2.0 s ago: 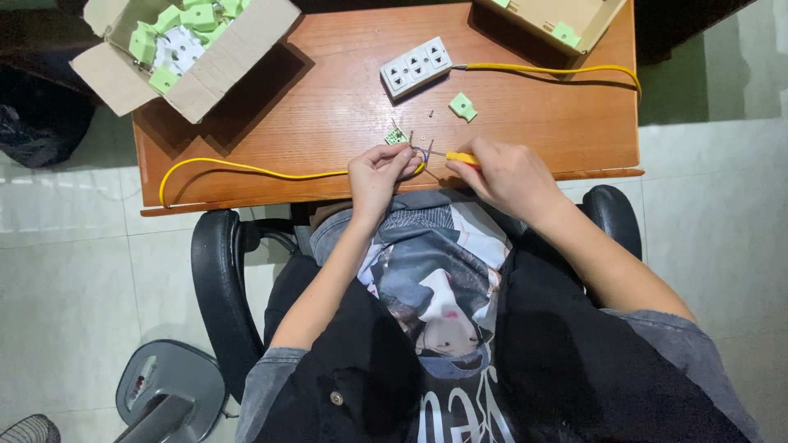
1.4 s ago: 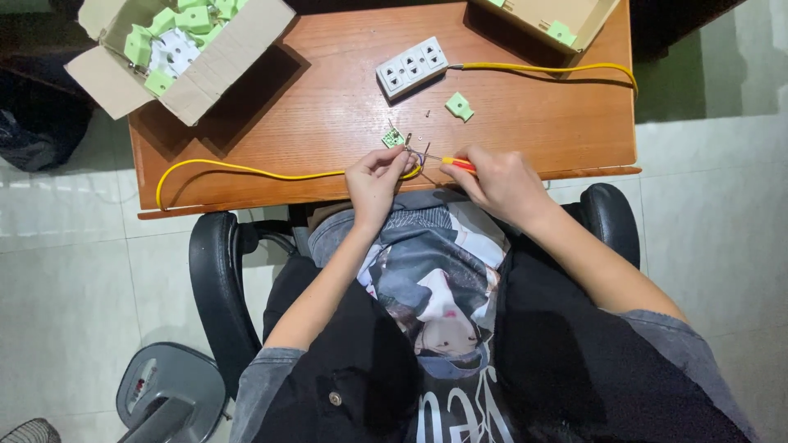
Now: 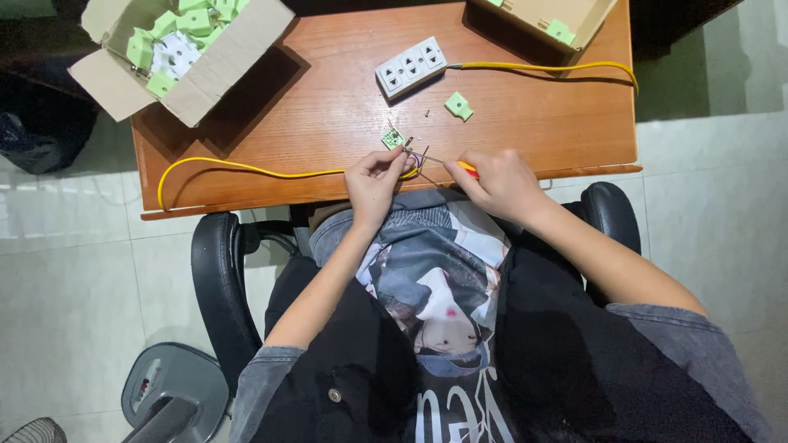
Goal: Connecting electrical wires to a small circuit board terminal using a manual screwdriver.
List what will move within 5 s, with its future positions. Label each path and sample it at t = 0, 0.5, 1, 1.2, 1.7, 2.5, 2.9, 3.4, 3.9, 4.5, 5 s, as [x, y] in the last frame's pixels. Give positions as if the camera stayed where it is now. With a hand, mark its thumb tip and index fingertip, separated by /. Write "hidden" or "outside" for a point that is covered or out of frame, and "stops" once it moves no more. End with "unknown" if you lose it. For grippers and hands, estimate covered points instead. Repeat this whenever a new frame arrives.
yellow and red screwdriver: [456, 164] [450, 155] [452, 157] [454, 158] [454, 160] [454, 149] [450, 149] [446, 152] [449, 152] [451, 129] [440, 127]
yellow power cable: [264, 171] [262, 170] [263, 168] [263, 168] [264, 166] [262, 162] [262, 162] [260, 161] [261, 156] [252, 139] [260, 139]
metal plug prong: [408, 144] [398, 138] [401, 146] [403, 148] [403, 148] [401, 127] [394, 130] hidden hidden [373, 128] [373, 134]
left hand: [405, 156]/[401, 145] [392, 147]/[391, 140] [399, 153]/[398, 143] [401, 154]/[400, 143] [398, 152]/[397, 141] [356, 121]/[359, 128] [387, 146]/[387, 131] [396, 146]/[393, 136] [395, 149]/[392, 141] [378, 137]/[374, 129] [382, 143]/[381, 134]
right hand: [452, 168]/[460, 174] [454, 164]/[455, 159] [456, 165]/[461, 159] [458, 157]/[466, 174] [458, 148]/[461, 177] [458, 138]/[458, 167] [453, 140]/[452, 168] [445, 161]/[444, 147] [442, 152]/[444, 154] [449, 135]/[445, 132] [401, 149]/[434, 150]

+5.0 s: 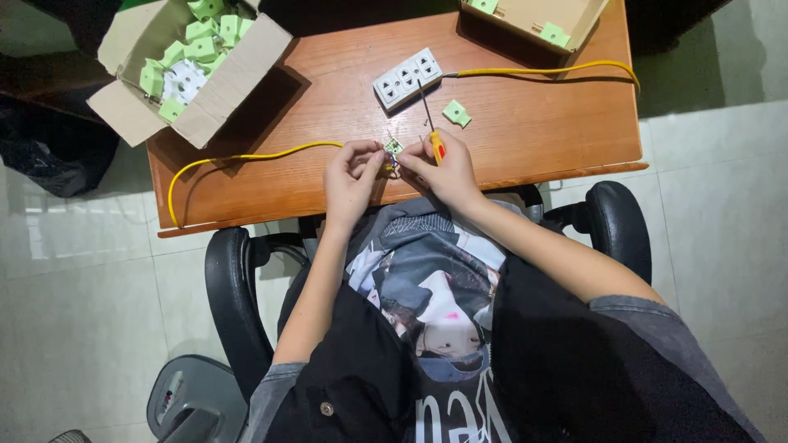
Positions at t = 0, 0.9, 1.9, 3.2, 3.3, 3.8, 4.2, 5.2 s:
yellow and red screwdriver: [435, 135] [421, 132] [407, 121] [397, 125] [400, 123] [453, 95] [453, 117] [449, 132]
yellow power cable: [262, 156] [264, 180] [254, 168] [256, 170] [256, 170] [263, 180] stops
metal plug prong: [389, 134] [389, 134] [387, 139] hidden hidden [416, 141] [403, 141] [398, 144]
left hand: [380, 154]/[378, 145] [398, 179]/[389, 167] [382, 163]/[378, 157] [391, 162]/[388, 160] [391, 161]/[388, 160] [399, 161]/[396, 150] [404, 154]/[397, 144] [404, 161]/[398, 151]
right hand: [398, 158]/[430, 158] [393, 167]/[424, 159] [398, 140]/[406, 133] [398, 143]/[402, 142] [403, 141]/[403, 142] [419, 134]/[453, 122] [407, 149]/[448, 141] [406, 159]/[446, 155]

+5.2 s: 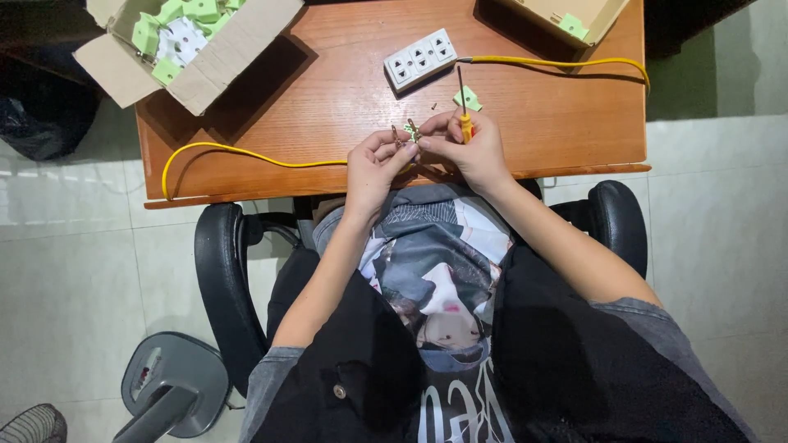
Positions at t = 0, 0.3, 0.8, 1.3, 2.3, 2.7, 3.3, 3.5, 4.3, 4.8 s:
yellow and red screwdriver: [465, 118] [464, 119] [452, 139] [458, 126] [462, 123] [456, 131] [454, 140] [456, 137] [460, 132] [459, 128]
metal plug prong: [411, 127] [414, 129] [412, 138] [415, 141] [414, 142] [416, 144] hidden hidden [417, 146] [419, 144]
left hand: [414, 146]/[407, 135] [415, 146]/[408, 132] [415, 150]/[409, 136] [419, 149]/[410, 134] [419, 151]/[412, 137] [416, 146]/[414, 139] [408, 141]/[407, 136] [410, 145]/[410, 141] [423, 161]/[416, 143] [425, 165]/[419, 144]
right hand: [418, 143]/[460, 142] [422, 142]/[462, 142] [418, 146]/[453, 155] [416, 147]/[457, 150] [423, 150]/[463, 145] [419, 149]/[456, 151] [415, 156]/[454, 164] [416, 156]/[456, 161] [417, 158]/[460, 156] [425, 159]/[464, 149]

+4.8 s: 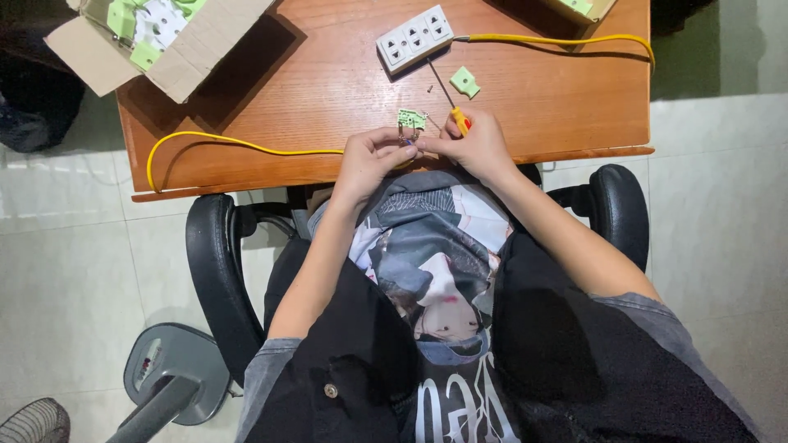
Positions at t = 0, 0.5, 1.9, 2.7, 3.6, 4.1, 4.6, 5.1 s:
yellow and red screwdriver: [456, 112] [461, 118] [439, 137] [443, 142] [445, 139] [448, 133] [451, 132] [446, 142]
left hand: [421, 152]/[414, 130] [415, 142]/[409, 124] stops
right hand: [420, 145]/[461, 135] [464, 112]/[476, 138] [442, 146]/[447, 140] [444, 149]/[452, 137] [451, 149]/[450, 142] [455, 142]/[452, 134] [454, 140]/[450, 128] [447, 149]/[454, 140]

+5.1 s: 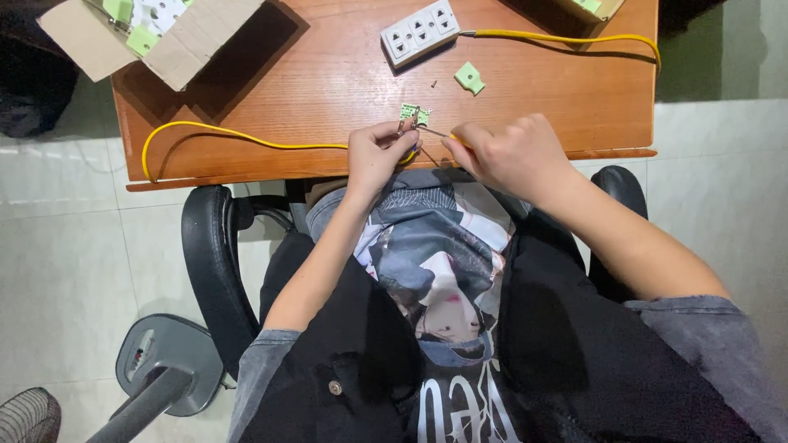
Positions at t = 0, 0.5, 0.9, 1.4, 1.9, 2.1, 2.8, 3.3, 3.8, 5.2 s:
yellow and red screwdriver: [453, 138] [453, 137] [458, 135] [459, 138] [457, 133] [454, 134] [471, 126] [444, 99] [432, 108] [454, 106]
metal plug prong: [400, 127] [399, 127] [394, 127] [392, 127] [400, 122] [402, 126] [394, 120] [371, 116] hidden [383, 112]
left hand: [419, 131]/[412, 116] [419, 132]/[411, 119] [418, 130]/[410, 118] [420, 132]/[412, 120] [420, 130]/[414, 116] [418, 129]/[413, 116] [414, 127]/[411, 116] [391, 119]/[391, 107] [390, 118]/[386, 104] [409, 123]/[404, 113]
right hand: [454, 145]/[462, 136] [455, 147]/[464, 135] [458, 135]/[462, 136] [459, 146]/[469, 140] [462, 136]/[459, 128] [460, 141]/[454, 131] [469, 135]/[464, 120] [419, 118]/[422, 103] [413, 117]/[421, 113] [425, 116]/[427, 103]

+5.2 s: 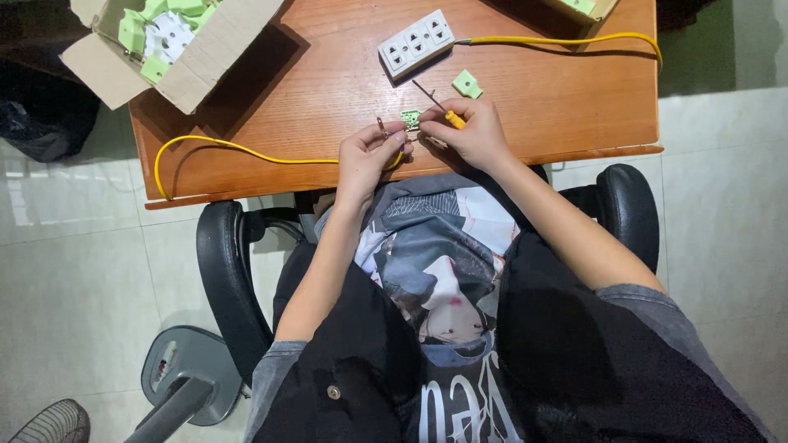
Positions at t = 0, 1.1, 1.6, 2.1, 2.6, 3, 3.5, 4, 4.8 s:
yellow and red screwdriver: [449, 114] [444, 128] [446, 122] [448, 120] [446, 123] [444, 124] [454, 143] [449, 150] [442, 151]
right hand: [421, 125]/[423, 113] [425, 126]/[418, 129] [422, 128]/[419, 125] [424, 127]/[422, 123] [420, 128]/[421, 126] [421, 130]/[419, 118] [454, 147]/[452, 139] [443, 152]/[441, 149] [441, 158]/[444, 153]

